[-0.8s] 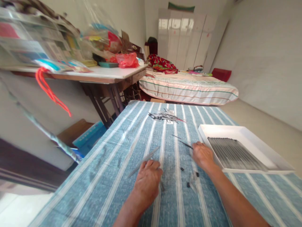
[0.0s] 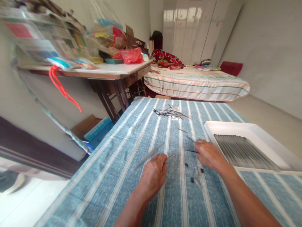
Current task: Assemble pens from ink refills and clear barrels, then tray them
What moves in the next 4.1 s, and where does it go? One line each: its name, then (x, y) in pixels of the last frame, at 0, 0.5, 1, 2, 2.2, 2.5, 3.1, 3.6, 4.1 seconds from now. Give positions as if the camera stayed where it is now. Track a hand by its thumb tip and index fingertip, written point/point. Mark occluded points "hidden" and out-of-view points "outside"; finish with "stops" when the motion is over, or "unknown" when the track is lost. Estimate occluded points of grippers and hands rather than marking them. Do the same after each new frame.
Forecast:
clear pen barrel: (169, 158) (170, 159) (174, 168) (167, 152) (169, 154) (169, 155) (175, 163) (175, 166) (175, 166)
black ink refill: (193, 151) (185, 155) (182, 161) hidden hidden hidden hidden hidden hidden
small black pen end plug: (186, 165) (186, 165) (186, 165) (186, 165) (186, 165) (187, 162) (185, 155) (184, 161) (182, 162)
left hand: (164, 164)/(168, 166) (166, 164)/(169, 166) (170, 173)/(171, 176) (171, 159)/(168, 158) (172, 161)/(170, 159) (172, 162)/(170, 160) (174, 169)/(175, 170) (174, 172)/(175, 173) (171, 173)/(173, 175)
right hand: (201, 153)/(198, 154) (193, 153)/(191, 156) (188, 156)/(188, 161) (200, 175)/(193, 176) (198, 175)/(193, 174) (189, 167)/(188, 169) (186, 157)/(185, 157) (185, 162)/(184, 164) (182, 164)/(181, 165)

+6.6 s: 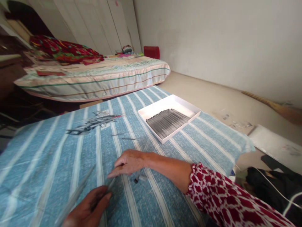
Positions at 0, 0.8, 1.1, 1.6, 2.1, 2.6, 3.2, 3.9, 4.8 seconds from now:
clear pen barrel: (110, 184) (106, 196) (105, 197) (74, 202) (70, 213) (58, 223) outside (61, 224) (63, 215)
small black pen end plug: hidden hidden hidden (77, 186) (57, 197) outside outside outside outside
clear pen cap: (149, 169) (149, 169) (149, 169) (149, 169) (148, 165) (140, 166) (116, 184) (110, 186) (102, 192)
left hand: (109, 194)/(108, 191) (104, 203)/(112, 198) (102, 205)/(110, 200) (84, 205)/(81, 212) (82, 203)/(78, 209) (66, 213)/(66, 214) (53, 222)/(50, 226) (63, 216)/(61, 221) (78, 206)/(77, 205)
right hand: (108, 182)/(125, 173) (110, 185)/(125, 183) (109, 187)/(125, 185) (132, 167)/(135, 165) (146, 174)/(143, 174) (131, 180)/(133, 171) (102, 201)/(107, 193) (98, 201)/(102, 198) (93, 204)/(104, 197)

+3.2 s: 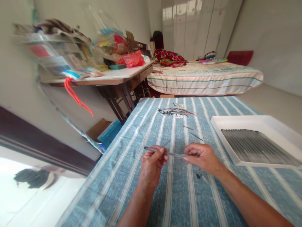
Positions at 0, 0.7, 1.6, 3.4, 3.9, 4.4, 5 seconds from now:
clear pen barrel: (164, 153) (166, 153) (168, 149) (274, 143) (277, 142) (274, 142) (274, 142)
small black pen end plug: (146, 148) (147, 150) (155, 145) hidden hidden hidden hidden
left hand: (165, 149)/(161, 150) (166, 149)/(163, 151) (175, 151)/(171, 149) unknown
right hand: (183, 159)/(185, 157) (182, 157)/(183, 157) (180, 156)/(183, 158) (274, 137)/(276, 148) (277, 136)/(277, 147) (278, 134)/(281, 147) (244, 121)/(246, 129)

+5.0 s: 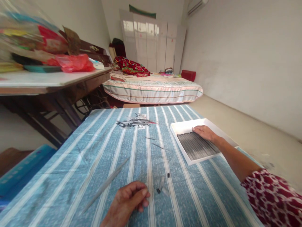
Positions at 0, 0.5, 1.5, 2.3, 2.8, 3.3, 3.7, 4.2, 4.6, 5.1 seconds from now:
clear pen barrel: (98, 194) (98, 194) (102, 188) (117, 185) (119, 188) (118, 189) (119, 191) (114, 185) (116, 188) (129, 195)
black ink refill: (159, 146) (159, 146) (158, 151) (151, 162) (144, 168) (145, 166) (142, 172) hidden hidden hidden
small black pen end plug: (168, 175) (168, 175) (168, 175) (168, 175) (168, 175) (168, 175) (168, 175) (168, 175) (171, 175) (151, 178)
left hand: (149, 188)/(148, 192) (150, 187)/(150, 193) (114, 186)/(115, 184) (124, 184)/(126, 186) (128, 185)/(131, 188) (127, 185)/(129, 189) (130, 187)/(131, 191) (128, 183)/(132, 177) (129, 182)/(132, 178) (142, 192)/(146, 190)
right hand: (192, 128)/(195, 135) (195, 128)/(196, 134) (163, 155)/(163, 158) (160, 159)/(157, 161) (156, 162)/(155, 164) (156, 160)/(156, 161) (153, 164)/(153, 165) (154, 170)/(154, 171) (172, 181)/(172, 183) (151, 181)/(153, 178)

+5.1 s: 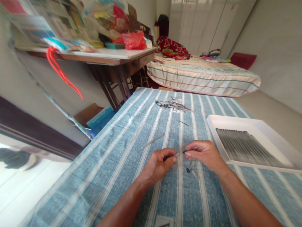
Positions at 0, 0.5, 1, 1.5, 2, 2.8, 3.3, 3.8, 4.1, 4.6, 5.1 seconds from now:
clear pen barrel: (175, 155) (175, 155) (175, 157) (175, 157) (175, 159) (174, 159) (175, 159) (176, 160) (176, 160) (175, 159) (168, 151)
small black pen end plug: (184, 152) (182, 153) (180, 155) (179, 155) (179, 157) (178, 158) (179, 158) (179, 158) (179, 158) (176, 151) (172, 145)
left hand: (176, 159)/(179, 159) (176, 160)/(179, 161) (176, 161)/(179, 163) (175, 161)/(179, 164) (174, 163)/(179, 166) (174, 163)/(177, 166) (174, 163)/(177, 166) (174, 163)/(177, 166) (174, 164)/(177, 167) (175, 162)/(178, 166) (171, 155)/(168, 158)
right hand: (186, 154)/(186, 153) (182, 155)/(183, 155) (181, 156)/(182, 157) (180, 158)/(179, 158) (179, 159)/(180, 161) (178, 159)/(180, 161) (178, 157)/(182, 164) (178, 156)/(183, 165) (178, 156)/(184, 165) (178, 157)/(183, 164) (193, 163)/(190, 162)

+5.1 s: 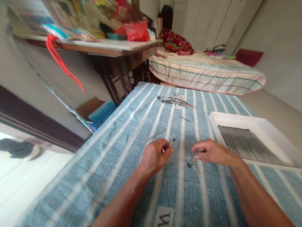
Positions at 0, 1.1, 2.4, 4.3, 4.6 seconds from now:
clear pen barrel: (169, 146) (166, 145) (180, 135) (270, 147) hidden
small black pen end plug: (174, 139) (150, 131) (169, 128) hidden hidden
clear pen cap: (193, 159) (183, 157) (188, 140) hidden hidden
left hand: (172, 149)/(170, 152) (165, 136)/(162, 139) (176, 141)/(174, 139) (156, 135)/(156, 132) (157, 136)/(159, 132)
right hand: (194, 158)/(191, 157) (182, 159)/(183, 162) (192, 141)/(191, 146) (265, 137)/(265, 141) (215, 140)/(216, 146)

